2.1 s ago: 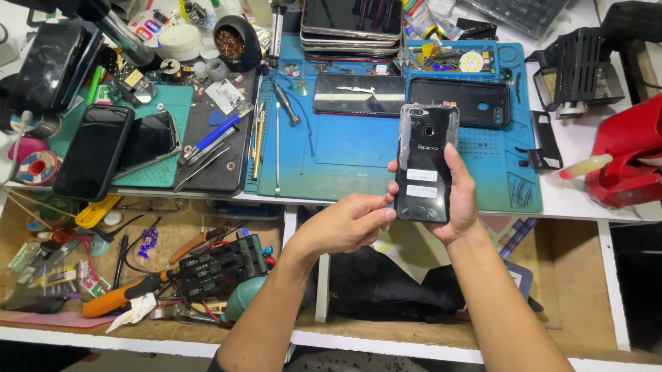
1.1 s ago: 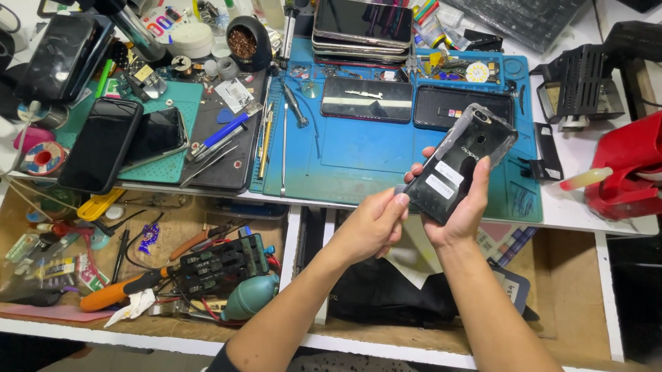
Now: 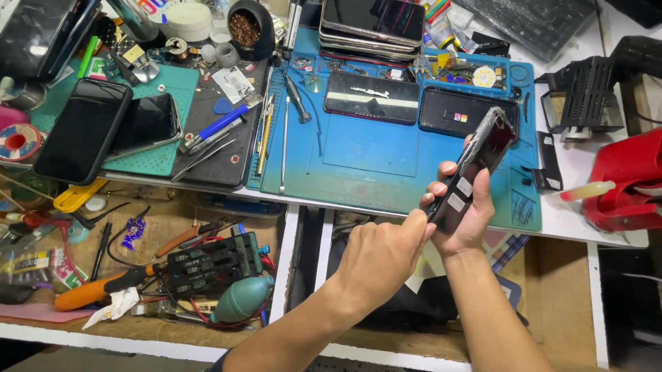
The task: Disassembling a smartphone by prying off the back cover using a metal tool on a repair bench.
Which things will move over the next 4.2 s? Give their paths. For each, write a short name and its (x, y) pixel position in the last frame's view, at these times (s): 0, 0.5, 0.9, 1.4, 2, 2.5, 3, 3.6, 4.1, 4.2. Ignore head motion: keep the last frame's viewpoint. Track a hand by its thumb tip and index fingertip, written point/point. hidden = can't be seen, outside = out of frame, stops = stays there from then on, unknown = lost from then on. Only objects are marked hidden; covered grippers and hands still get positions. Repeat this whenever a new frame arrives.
black Oppo smartphone with white stickers: (471, 170) (465, 172) (469, 174) (457, 174) (464, 167) (469, 170) (480, 167) stops
flat metal pry tool with red and white label: hidden hidden hidden hidden (408, 198) (409, 197) (408, 193) (413, 203) (426, 218) (427, 218)
left hand: (428, 228)/(411, 242) (436, 235)/(412, 243) (425, 251)/(421, 257) (408, 246)/(418, 249) (408, 205)/(408, 225) (414, 204)/(415, 222) (413, 200)/(402, 221) (416, 206)/(411, 227) (432, 222)/(432, 245) (431, 223)/(432, 245)
right hand: (487, 171)/(467, 144) (479, 176)/(467, 144) (483, 176)/(470, 145) (471, 174)/(460, 144) (503, 163)/(447, 147) (510, 169)/(453, 150) (526, 175)/(456, 150) stops

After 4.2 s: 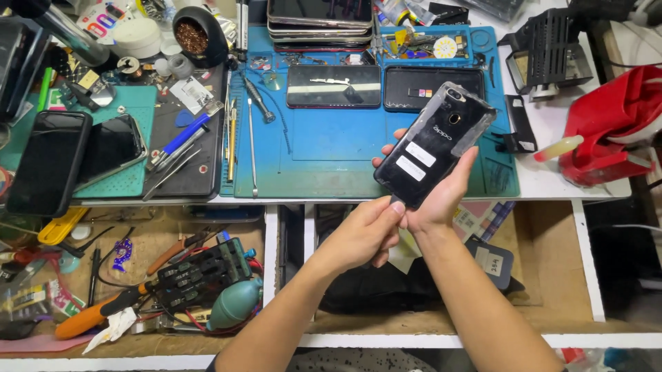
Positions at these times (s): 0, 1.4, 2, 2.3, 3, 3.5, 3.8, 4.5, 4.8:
black Oppo smartphone with white stickers: (434, 145) (454, 160) (442, 161) (459, 163) (443, 145) (389, 199) (388, 208) (391, 213) (387, 219)
flat metal pry tool with red and white label: (394, 200) (397, 205) (386, 214) (395, 209) (357, 189) (318, 170) (328, 161) (330, 166) (326, 175)
left hand: (399, 205)/(402, 226) (406, 209)/(399, 234) (395, 219)/(387, 242) (405, 216)/(397, 238) (356, 174)/(364, 195) (324, 184)/(293, 197) (338, 176)/(320, 163) (338, 184)/(327, 162) (332, 194)/(319, 168)
right hand: (477, 146)/(411, 128) (520, 157)/(462, 124) (505, 142)/(434, 123) (522, 162)/(465, 127) (544, 157)/(442, 103) (449, 147)/(361, 187) (408, 158)/(345, 198) (406, 161)/(347, 204) (400, 162)/(343, 218)

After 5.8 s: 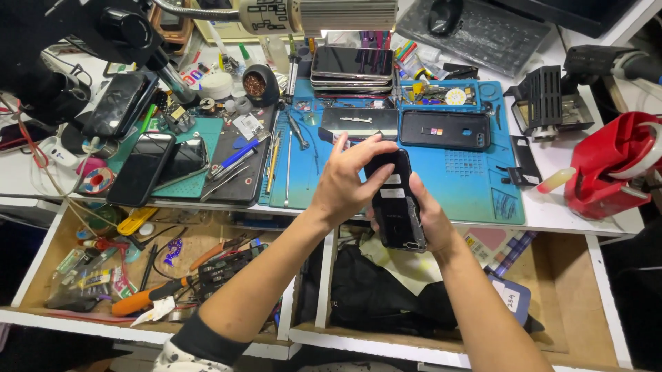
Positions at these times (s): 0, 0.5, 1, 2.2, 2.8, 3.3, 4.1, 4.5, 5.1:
black Oppo smartphone with white stickers: (396, 199) (399, 202) (402, 206) (402, 206) (401, 205) (398, 198) (404, 197) (413, 199) (413, 201)
flat metal pry tool with red and white label: (337, 137) (349, 143) (356, 141) (359, 141) (358, 140) (354, 140) (348, 140) (349, 135) (347, 117)
left hand: (393, 167)/(398, 150) (404, 151)/(391, 155) (404, 150)/(391, 154) (397, 156)/(399, 159) (396, 154)/(403, 158) (395, 133)/(399, 123) (360, 135)/(374, 146) (382, 136)/(387, 137) (379, 114)/(389, 137)
right hand: (413, 181)/(370, 190) (413, 186)/(376, 193) (411, 174)/(372, 185) (412, 178)/(374, 181) (414, 181)/(377, 184) (416, 177)/(374, 186) (432, 164)/(379, 178) (437, 165)/(387, 179) (432, 167)/(389, 185)

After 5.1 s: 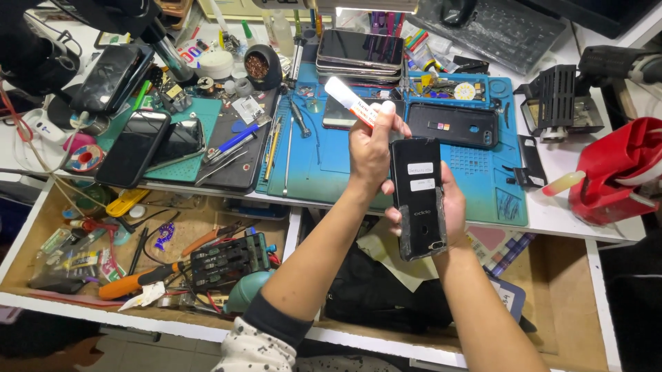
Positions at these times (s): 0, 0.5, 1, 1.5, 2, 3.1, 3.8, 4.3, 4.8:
black Oppo smartphone with white stickers: (419, 197) (415, 197) (416, 187) (400, 193) (413, 182) hidden (467, 194) (469, 160) (440, 154)
flat metal pry tool with red and white label: (357, 105) (354, 108) (367, 115) (356, 127) hidden hidden (351, 162) stops
left hand: (390, 105)/(398, 130) (380, 98)/(397, 136) (387, 110)/(392, 121) (331, 87)/(340, 96) (320, 126)/(329, 136) unknown
right hand: (441, 163)/(395, 180) (437, 163)/(392, 175) (452, 163)/(392, 163) (429, 172)/(377, 171) (439, 156)/(398, 158) (370, 212)/(376, 195) (451, 215)/(455, 169) (473, 195)/(474, 143) (447, 175)/(428, 149)

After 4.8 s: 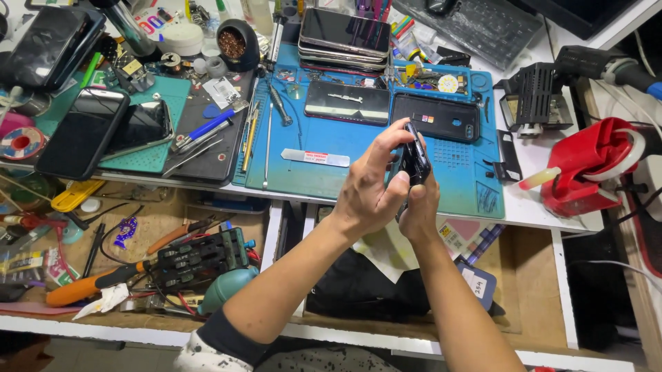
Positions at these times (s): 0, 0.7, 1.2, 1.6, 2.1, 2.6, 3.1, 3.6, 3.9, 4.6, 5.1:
black Oppo smartphone with white stickers: (415, 157) (423, 175) (431, 170) (424, 165) (417, 153) (420, 156) (418, 164) (425, 157) (421, 150) (407, 153) (403, 153)
flat metal pry tool with red and white label: (316, 157) (316, 157) (316, 157) (316, 157) (316, 157) (316, 157) (325, 147) (396, 127) (393, 131) (377, 119) (343, 99)
left hand: (406, 177)/(413, 136) (407, 152)/(414, 128) (412, 171)/(420, 152) (416, 163)/(420, 147) (399, 169)/(402, 165) (374, 181)/(396, 143) (321, 154)/(318, 150) (419, 157)/(413, 133) (412, 145)/(395, 156) (397, 133)/(380, 151) (354, 111)/(370, 114)
right hand: (421, 180)/(401, 150) (458, 165)/(411, 139) (472, 152)/(436, 138) (469, 155)/(444, 133) (402, 164)/(448, 130) (393, 165)/(446, 139) (393, 166)/(444, 148) (395, 161)/(445, 149) (399, 158)/(443, 143) (385, 157)/(414, 138) (382, 151)/(414, 139)

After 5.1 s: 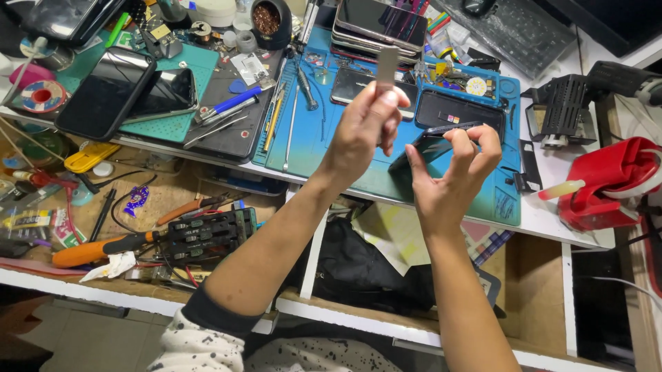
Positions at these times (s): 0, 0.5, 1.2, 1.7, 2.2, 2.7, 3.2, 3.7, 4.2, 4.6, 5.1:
black Oppo smartphone with white stickers: (434, 147) (432, 144) (433, 141) (434, 140) (432, 140) (431, 139) (431, 136) (439, 134) (441, 132) (436, 131) (447, 127)
flat metal pry tool with red and white label: (385, 85) (364, 97) (388, 125) (398, 114) (409, 114) (418, 122) (422, 124) hidden hidden hidden hidden
left hand: (396, 98)/(409, 104) (372, 99)/(387, 91) (385, 150)/(402, 114) (386, 128)/(396, 126) (400, 114)/(391, 143) (401, 126)/(400, 135) (389, 134)/(397, 139) (390, 137)/(406, 139) (386, 142)/(406, 137) (387, 145)/(402, 148) (397, 149)/(411, 156)

